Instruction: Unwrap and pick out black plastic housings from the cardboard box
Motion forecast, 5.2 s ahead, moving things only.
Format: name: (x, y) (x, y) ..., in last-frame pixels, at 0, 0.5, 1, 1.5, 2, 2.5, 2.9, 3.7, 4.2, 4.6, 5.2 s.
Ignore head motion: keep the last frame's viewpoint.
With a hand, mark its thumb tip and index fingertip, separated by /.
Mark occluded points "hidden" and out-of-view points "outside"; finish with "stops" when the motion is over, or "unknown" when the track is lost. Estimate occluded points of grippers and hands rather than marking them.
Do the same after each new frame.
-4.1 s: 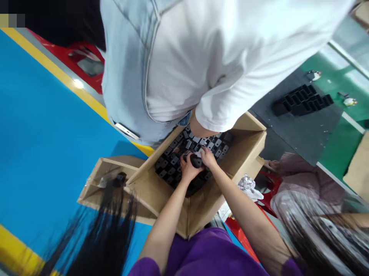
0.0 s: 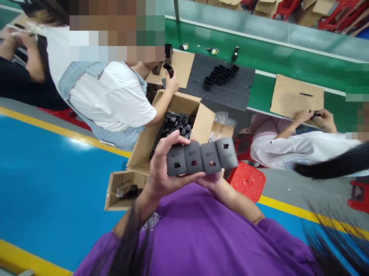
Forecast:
row of black plastic housings: (211, 156) (206, 157) (199, 156) (205, 164) (208, 163) (207, 164) (205, 164) (215, 159) stops
single black plastic housing: (176, 159) (171, 164) (162, 163) (168, 169) (172, 170) (171, 168) (169, 163) (181, 169) stops
left hand: (204, 179)/(178, 136) (200, 179)/(169, 139) (189, 177)/(156, 138) (199, 195)/(162, 142) (202, 195)/(159, 139) (197, 194)/(172, 142) (195, 184)/(188, 153) (206, 187)/(193, 160) (205, 190)/(178, 145) (205, 193)/(181, 148) (206, 193)/(182, 146)
right hand: (210, 154)/(191, 143) (211, 161)/(188, 142) (212, 157)/(186, 145) (214, 162)/(188, 146) (210, 159)/(188, 144) (214, 155)/(191, 143) (209, 155)/(195, 142) (214, 152)/(190, 144) (217, 152)/(193, 144) (215, 152)/(190, 145) (219, 160)/(190, 145)

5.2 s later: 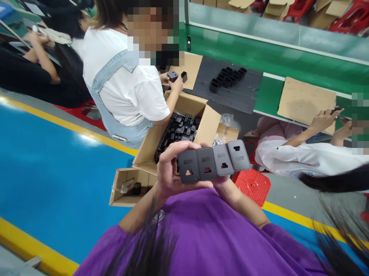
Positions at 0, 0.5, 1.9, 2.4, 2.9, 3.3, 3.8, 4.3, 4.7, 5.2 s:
row of black plastic housings: (223, 159) (219, 158) (209, 160) (208, 162) (206, 165) (202, 164) (209, 161) (209, 175) (207, 179) (209, 190)
single black plastic housing: (189, 166) (186, 163) hidden hidden hidden hidden (176, 161) (185, 180) (185, 187) hidden
left hand: (214, 194)/(193, 147) (207, 185)/(190, 144) (210, 175)/(200, 140) (210, 182)/(201, 137) (209, 188)/(195, 137) (160, 173)/(168, 141) (193, 168)/(189, 140) (203, 189)/(200, 165) (200, 196)/(201, 169) (202, 206)/(203, 179)
right hand: (227, 162)/(198, 146) (221, 156)/(200, 144) (217, 152)/(193, 143) (202, 170)/(199, 152) unknown

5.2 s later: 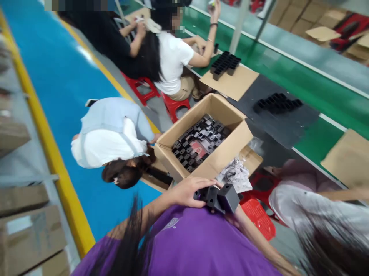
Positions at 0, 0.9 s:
row of black plastic housings: (220, 199) (190, 244)
left hand: (207, 209)/(218, 185) (179, 272)/(183, 224)
right hand: (219, 193)/(213, 182) (184, 244)/(183, 216)

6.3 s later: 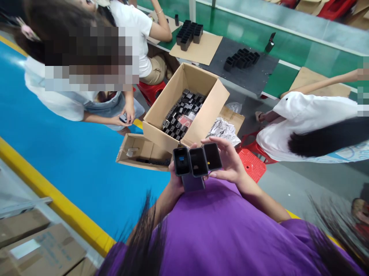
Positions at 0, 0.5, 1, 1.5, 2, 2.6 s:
row of black plastic housings: (198, 159) (199, 157) (198, 157) (196, 156) (199, 152) (198, 155)
single black plastic housing: (193, 182) (194, 180) (193, 180) (190, 179) (174, 165) (141, 179)
left hand: (179, 151)/(199, 147) (174, 159)/(198, 143) (171, 160)/(194, 142) (172, 163)/(189, 141) (180, 172)/(179, 139) (137, 219)/(133, 148)
right hand: (209, 179)/(211, 141) (210, 166)/(215, 142) (211, 165)/(216, 155) (203, 170)/(204, 153) (200, 150)/(200, 132) (194, 155)/(192, 142)

